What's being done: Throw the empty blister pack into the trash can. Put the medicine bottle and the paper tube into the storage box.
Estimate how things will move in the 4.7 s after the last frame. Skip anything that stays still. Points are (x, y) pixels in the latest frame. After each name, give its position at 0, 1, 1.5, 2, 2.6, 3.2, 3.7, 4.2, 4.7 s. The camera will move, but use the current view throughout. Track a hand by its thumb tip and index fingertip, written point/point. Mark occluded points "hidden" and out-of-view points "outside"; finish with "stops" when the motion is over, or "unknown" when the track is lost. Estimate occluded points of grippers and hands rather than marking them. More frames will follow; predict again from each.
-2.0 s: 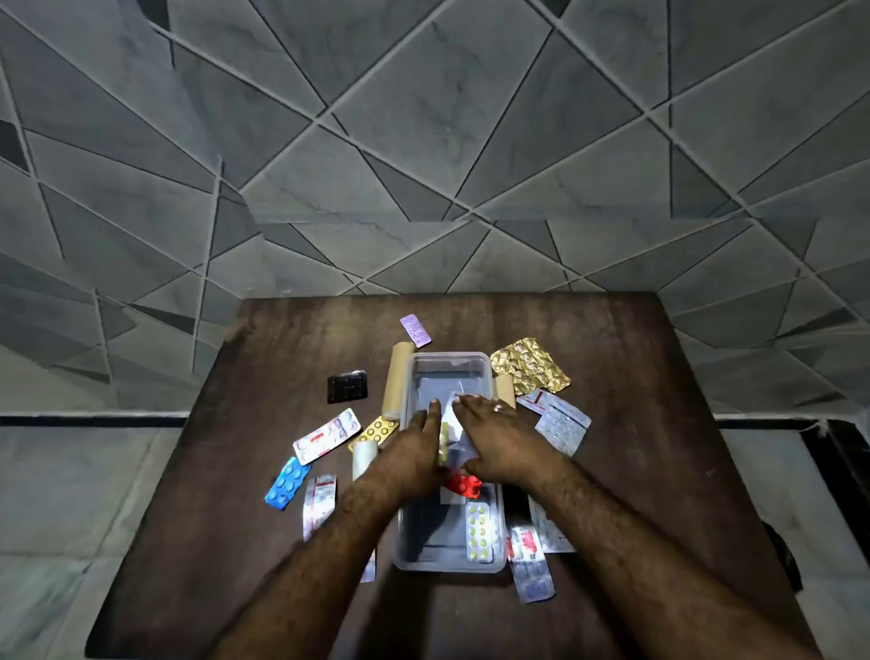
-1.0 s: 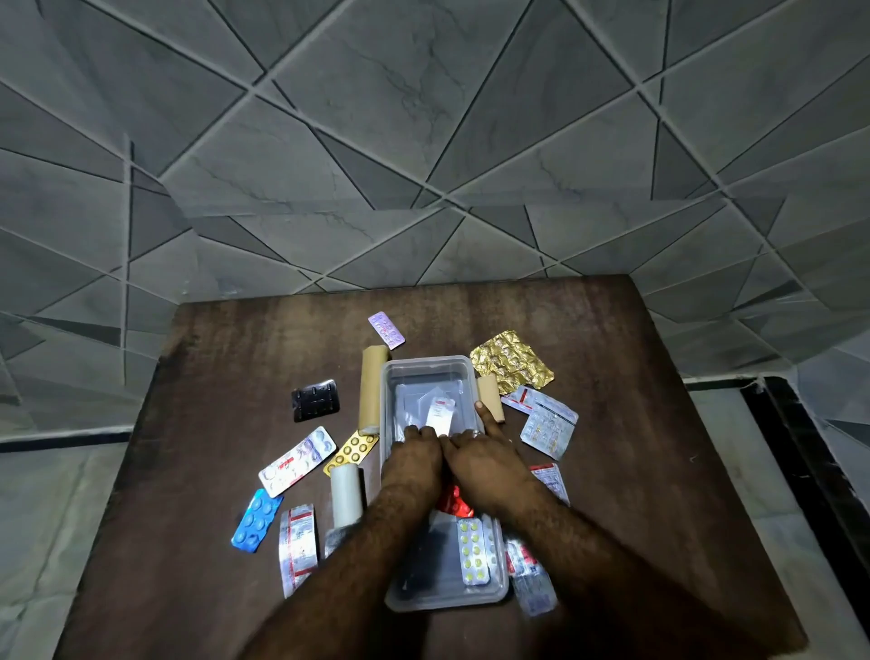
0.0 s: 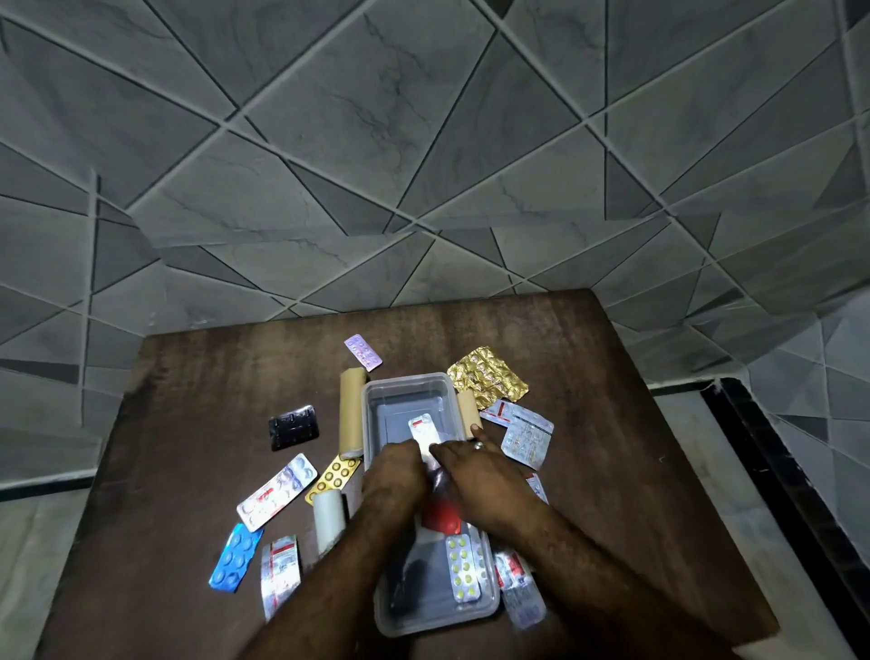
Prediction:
clear plastic pack with yellow label: (436, 482) (671, 391) (836, 423) (792, 488) (725, 502) hidden hidden hidden hidden
left hand: (426, 471)/(416, 461) (666, 394)/(671, 374) (839, 426)/(836, 417) (777, 478)/(783, 475) (728, 490)/(718, 487) (735, 485)/(718, 478) (811, 423)/(784, 408) (751, 368)/(730, 342) (520, 370)/(504, 335)
right hand: (446, 482)/(429, 444) (683, 398)/(690, 383) (842, 431)/(835, 424) (786, 491)/(785, 495) (736, 501)/(731, 514) (733, 494)/(739, 494) (815, 421)/(811, 420) (765, 373)/(770, 361) (546, 382)/(552, 356)

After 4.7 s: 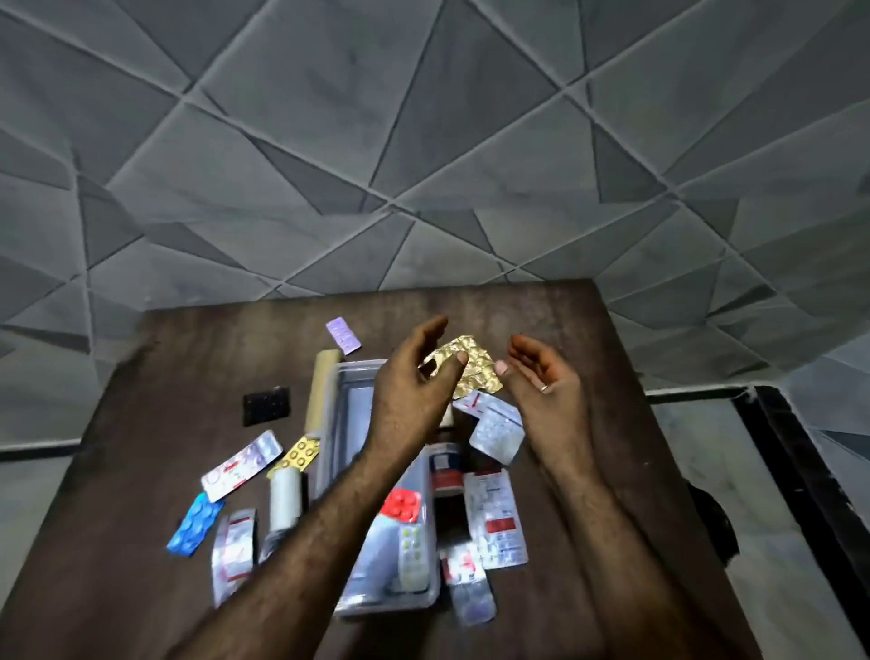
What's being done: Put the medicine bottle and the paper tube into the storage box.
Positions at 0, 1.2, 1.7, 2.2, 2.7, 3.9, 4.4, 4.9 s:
white roll: (285, 499) (286, 506) (281, 465) (354, 533) (354, 561) (345, 555) stops
medicine bottle with blue and red label: (444, 465) (439, 475) (461, 430) (397, 517) (392, 552) (380, 548) stops
long tan paper tube: (322, 392) (322, 392) (322, 392) (322, 392) (322, 392) (330, 371) (297, 365) (356, 413)
short tan paper tube: (440, 402) (440, 402) (440, 402) (440, 402) (440, 402) (435, 408) (437, 367) (391, 391)
left hand: (463, 355)/(452, 317) (284, 536)/(296, 453) (289, 501)/(278, 411) (343, 570)/(360, 458) (353, 579)/(368, 477) (319, 436)/(340, 351) (306, 412)/(300, 309) (361, 468)/(366, 347)
right hand: (498, 370)/(508, 342) (414, 510)/(417, 440) (447, 462)/(466, 400) (392, 539)/(386, 465) (395, 614)/(390, 515) (443, 427)/(429, 371) (431, 396)/(447, 340) (394, 423)/(395, 346)

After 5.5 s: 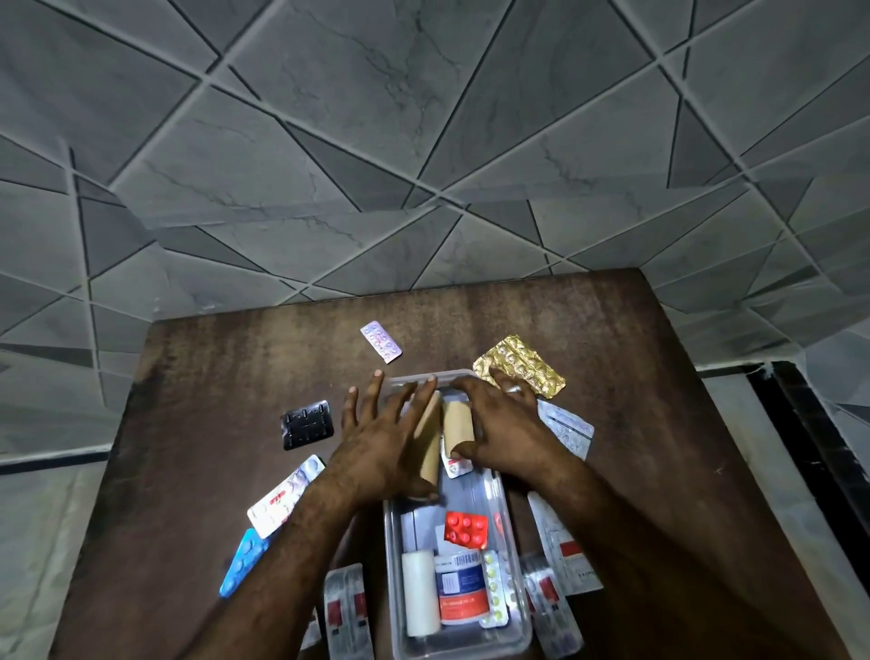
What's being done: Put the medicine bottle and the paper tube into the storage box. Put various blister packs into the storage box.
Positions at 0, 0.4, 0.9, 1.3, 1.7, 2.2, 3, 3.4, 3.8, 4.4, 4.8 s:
long tan paper tube: (428, 442) (417, 478) stops
small yellow blister pack with silver back: (347, 485) (347, 485) (354, 471) (358, 473) (358, 476) (338, 460) (339, 451) (427, 514) (428, 514) (431, 510) (424, 584)
squarish silver blister pack: (568, 431) (550, 443) (547, 444) (543, 446) (522, 444) (464, 479) (454, 504) (454, 517) (457, 525) (465, 536) (468, 536)
left hand: (441, 491)/(426, 372) (349, 489)/(319, 440) (349, 486)/(339, 462) (356, 490)/(341, 475) (369, 467)/(340, 483) (343, 483)/(332, 471) (359, 460)/(341, 447) (440, 511)/(422, 478) (437, 562)/(419, 538) (434, 512)/(416, 503) (418, 488)/(398, 486)
right hand: (455, 446)/(454, 377) (530, 469)/(546, 409) (533, 473)/(549, 413) (527, 479)/(541, 413) (504, 475)/(518, 399) (452, 512)/(452, 422) (452, 532)/(439, 443) (449, 532)/(439, 448) (456, 536)/(439, 454) (459, 516)/(451, 442) (511, 491)/(523, 446)

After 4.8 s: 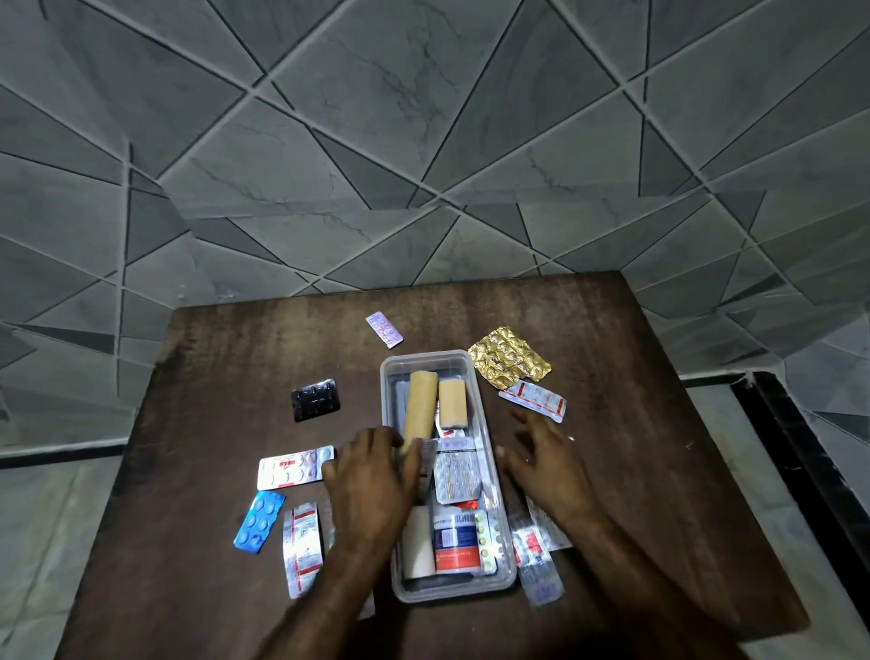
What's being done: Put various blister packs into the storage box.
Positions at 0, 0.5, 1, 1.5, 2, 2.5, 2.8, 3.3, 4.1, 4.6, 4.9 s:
curved silver blister strip with red stripe: (302, 548) (308, 546) (305, 550) (341, 445) (407, 399) (408, 399) (409, 399) (400, 408) stops
large silver blister pack with red band: (549, 524) (546, 496) (548, 503) (519, 420) (447, 395) (438, 398) (442, 405) stops
white blister pack with red logo: (295, 467) (295, 467) (295, 467) (295, 467) (295, 467) (295, 467) (295, 467) (295, 467) (320, 467) (307, 463) (351, 472)
silver blister strip with red patches: (536, 563) (536, 563) (536, 563) (536, 563) (536, 563) (536, 563) (536, 563) (536, 563) (534, 560) (535, 513) (511, 465)
left hand: (417, 442)/(400, 443) (324, 525)/(291, 545) (319, 537)/(291, 525) (328, 448)/(328, 430) (400, 387)/(396, 378) (396, 392)/(398, 387) (392, 397)/(392, 389) (315, 448)/(314, 428) (307, 464)/(311, 451) (299, 449)/(303, 437) (344, 461)/(346, 448)
right hand: (499, 450)/(510, 413) (534, 509)/(563, 485) (548, 498)/(564, 493) (535, 420)/(535, 415) (460, 390)/(458, 383) (461, 383)/(459, 378) (460, 392)/(457, 384) (538, 495)/(541, 488) (526, 549)/(530, 539) (543, 501)/(546, 499) (520, 451)/(523, 447)

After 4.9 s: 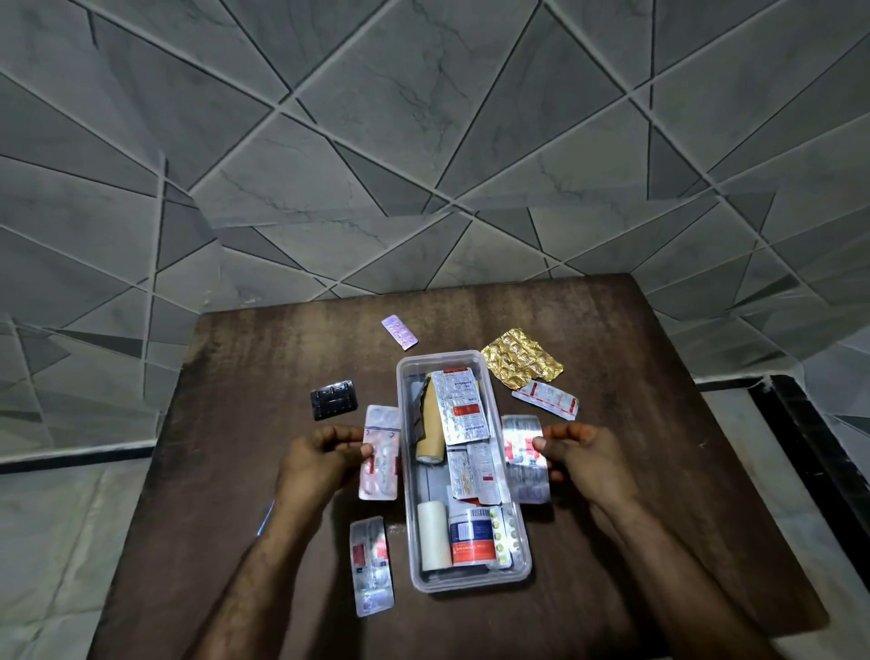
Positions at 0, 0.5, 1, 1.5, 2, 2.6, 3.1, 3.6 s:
white blister pack with red logo: (379, 452) (429, 474) (439, 482) (433, 467) stops
silver blister strip with red patches: (525, 459) (468, 462) stops
silver blister strip with red patches: (371, 565) (371, 565) (371, 565) (371, 565) (379, 552) (358, 502) (429, 502) (445, 519)
narrow white blister strip with red edge: (546, 399) (546, 399) (546, 399) (546, 399) (533, 394) (530, 413) (491, 478) (492, 512)
left hand: (364, 456)/(365, 443) (419, 470)/(417, 456) (424, 461)/(422, 460) (350, 476)/(341, 480) (387, 560)/(354, 546) (339, 510)/(340, 505) (414, 505)/(409, 501) (430, 523)/(428, 517)
right hand: (533, 446)/(536, 443) (487, 448)/(481, 428) (482, 460)/(478, 452) (536, 414)/(531, 401) (537, 422)/(552, 402) (541, 419)/(540, 419) (502, 481)/(506, 481) (503, 510)/(507, 510)

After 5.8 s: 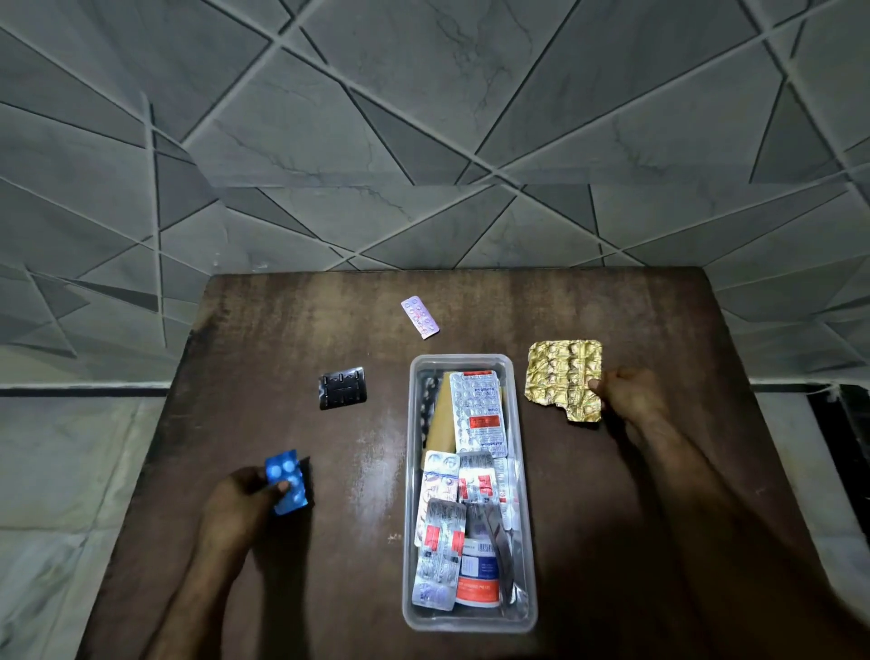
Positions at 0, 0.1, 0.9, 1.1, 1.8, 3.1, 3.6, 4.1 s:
blue blister pack: (285, 482) (298, 464) (435, 481) (434, 489) (453, 491) stops
large gold blister pack: (564, 378) (571, 376) (469, 413) stops
black blister pack: (343, 388) (343, 388) (343, 388) (343, 388) (343, 388) (350, 379) (421, 434) (443, 505)
small purple blister pack: (420, 317) (420, 317) (420, 317) (420, 317) (420, 317) (432, 299) (490, 404) (487, 488)
left hand: (293, 478)/(288, 478) (296, 470)/(301, 464) (433, 470)/(430, 469) (429, 472)/(426, 467) (392, 426)/(396, 428) (336, 382)/(335, 377) (407, 449)/(405, 438) (433, 513)/(426, 500)
right hand: (588, 386)/(594, 390) (600, 385)/(600, 388) (499, 417)/(502, 412) (497, 412)/(501, 408) (508, 378)/(508, 381) (439, 300)/(451, 316) (507, 428)/(503, 441) (501, 509)/(495, 521)

